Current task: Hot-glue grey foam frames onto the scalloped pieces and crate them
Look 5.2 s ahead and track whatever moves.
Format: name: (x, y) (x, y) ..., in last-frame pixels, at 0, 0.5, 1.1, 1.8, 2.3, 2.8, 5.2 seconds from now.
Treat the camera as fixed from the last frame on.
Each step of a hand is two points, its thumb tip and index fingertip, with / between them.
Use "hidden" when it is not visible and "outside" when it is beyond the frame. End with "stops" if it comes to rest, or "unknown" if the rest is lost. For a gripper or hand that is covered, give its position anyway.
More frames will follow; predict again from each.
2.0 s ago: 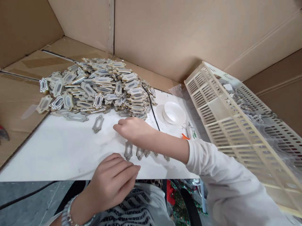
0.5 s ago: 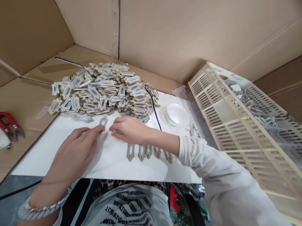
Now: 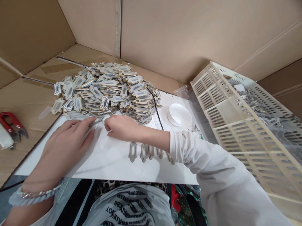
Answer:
grey scalloped frame piece: (170, 157) (170, 157) (170, 157) (173, 152) (171, 149) (170, 150) (162, 147)
left hand: (93, 130)/(95, 120) (97, 138)/(101, 126) (106, 144)/(110, 138) unknown
right hand: (110, 133)/(107, 131) (114, 131)/(110, 134) (166, 144)/(166, 152) (180, 156)/(176, 158) (177, 153)/(170, 151) (171, 160)/(168, 152) (138, 166)/(135, 157)

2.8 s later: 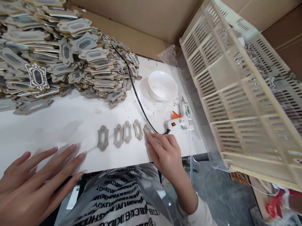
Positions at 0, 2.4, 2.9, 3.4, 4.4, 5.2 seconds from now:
grey scalloped frame piece: (148, 132) (139, 130) stops
translucent film insert: hidden (60, 150) (58, 153) (56, 157) hidden hidden
right hand: (149, 143)/(146, 135) (100, 161)/(96, 150) (84, 182)/(84, 169) (57, 173)/(60, 158) (136, 132)/(130, 132) (138, 135)/(132, 133)

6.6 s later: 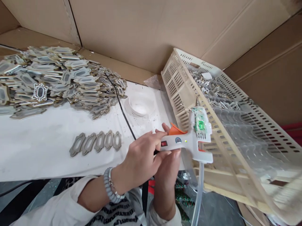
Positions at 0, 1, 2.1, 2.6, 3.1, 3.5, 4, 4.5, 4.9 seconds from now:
white hot glue gun: (193, 137) (164, 119) (147, 122) (130, 144) (128, 143) (130, 143) (134, 142) (135, 144) (127, 146)
grey scalloped frame piece: (77, 144) (79, 146) (110, 133) (90, 110) (91, 110) (90, 110) (89, 112) (79, 105) (77, 103)
left hand: (165, 146)/(163, 145) (73, 153)/(79, 137) (111, 129)/(111, 125) (92, 110)/(92, 103) (91, 112)/(93, 103) (91, 111)/(93, 102) (90, 113)/(93, 103) (80, 103)/(79, 98) (78, 102)/(79, 96)

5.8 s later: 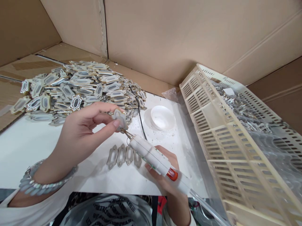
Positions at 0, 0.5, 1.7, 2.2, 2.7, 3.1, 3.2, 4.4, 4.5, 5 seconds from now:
white hot glue gun: (157, 163) (156, 161) (173, 147) (173, 146) (180, 147) (178, 147) (177, 147) (174, 144) (173, 147) (160, 160)
grey scalloped frame piece: (119, 119) (117, 118) (67, 73) (62, 77) hidden hidden hidden hidden hidden hidden
grey scalloped frame piece: (112, 156) (112, 156) (112, 156) (112, 156) (112, 156) (113, 158) (113, 156) (144, 152) (136, 138) (130, 126)
left hand: (121, 122)/(121, 112) (118, 119)/(115, 110) (79, 67)/(51, 58) (72, 72)/(51, 65) (93, 111)/(88, 106) (105, 170)/(117, 148) (106, 166)/(115, 149) (145, 149)/(143, 148) (137, 139)/(135, 137) (129, 128)/(130, 128)
right hand: (145, 162)/(143, 163) (146, 160)/(144, 161) (155, 148)/(157, 160) (155, 147)/(158, 159) (157, 150)/(160, 159) (158, 148)/(161, 161) (157, 149)/(160, 160) (153, 149)/(151, 146) (152, 150)/(149, 148) (145, 159)/(144, 159)

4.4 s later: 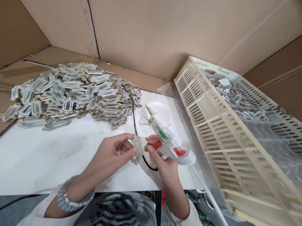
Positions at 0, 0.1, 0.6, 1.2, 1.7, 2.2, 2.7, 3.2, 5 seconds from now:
white hot glue gun: (168, 139) (167, 142) (155, 156) (152, 157) (153, 156) (162, 149) (148, 161) (149, 161) (157, 149)
grey scalloped frame piece: (137, 149) (127, 136) (118, 125) (119, 126) (119, 127) (111, 122) (106, 116) (110, 119) (47, 84)
left hand: (139, 146)/(138, 145) (129, 137)/(128, 135) (119, 126)/(121, 127) (120, 129)/(123, 132) (121, 130)/(120, 135) (112, 122)/(118, 114) (110, 118)/(113, 105) (111, 121)/(116, 109) (50, 86)/(32, 75)
right hand: (147, 145)/(145, 142) (146, 147)/(144, 145) (140, 156)/(139, 157) (139, 155)/(137, 157) (141, 155)/(138, 157) (146, 149)/(145, 152) (140, 159)/(135, 161) (139, 161)/(137, 162) (147, 149)/(144, 152)

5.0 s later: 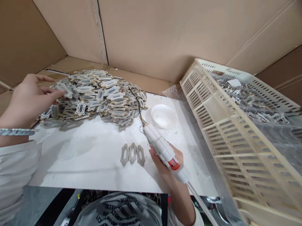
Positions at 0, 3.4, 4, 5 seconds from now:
white hot glue gun: (163, 151) (154, 156) (167, 150) hidden
grey scalloped frame piece: (125, 154) (118, 136) (148, 156) (152, 163)
left hand: (67, 91)/(53, 81) (106, 149)/(115, 142) (137, 163)/(149, 162) (154, 163)/(148, 155)
right hand: (153, 150)/(149, 153) (148, 155)/(147, 161) (147, 163)/(146, 153) unknown

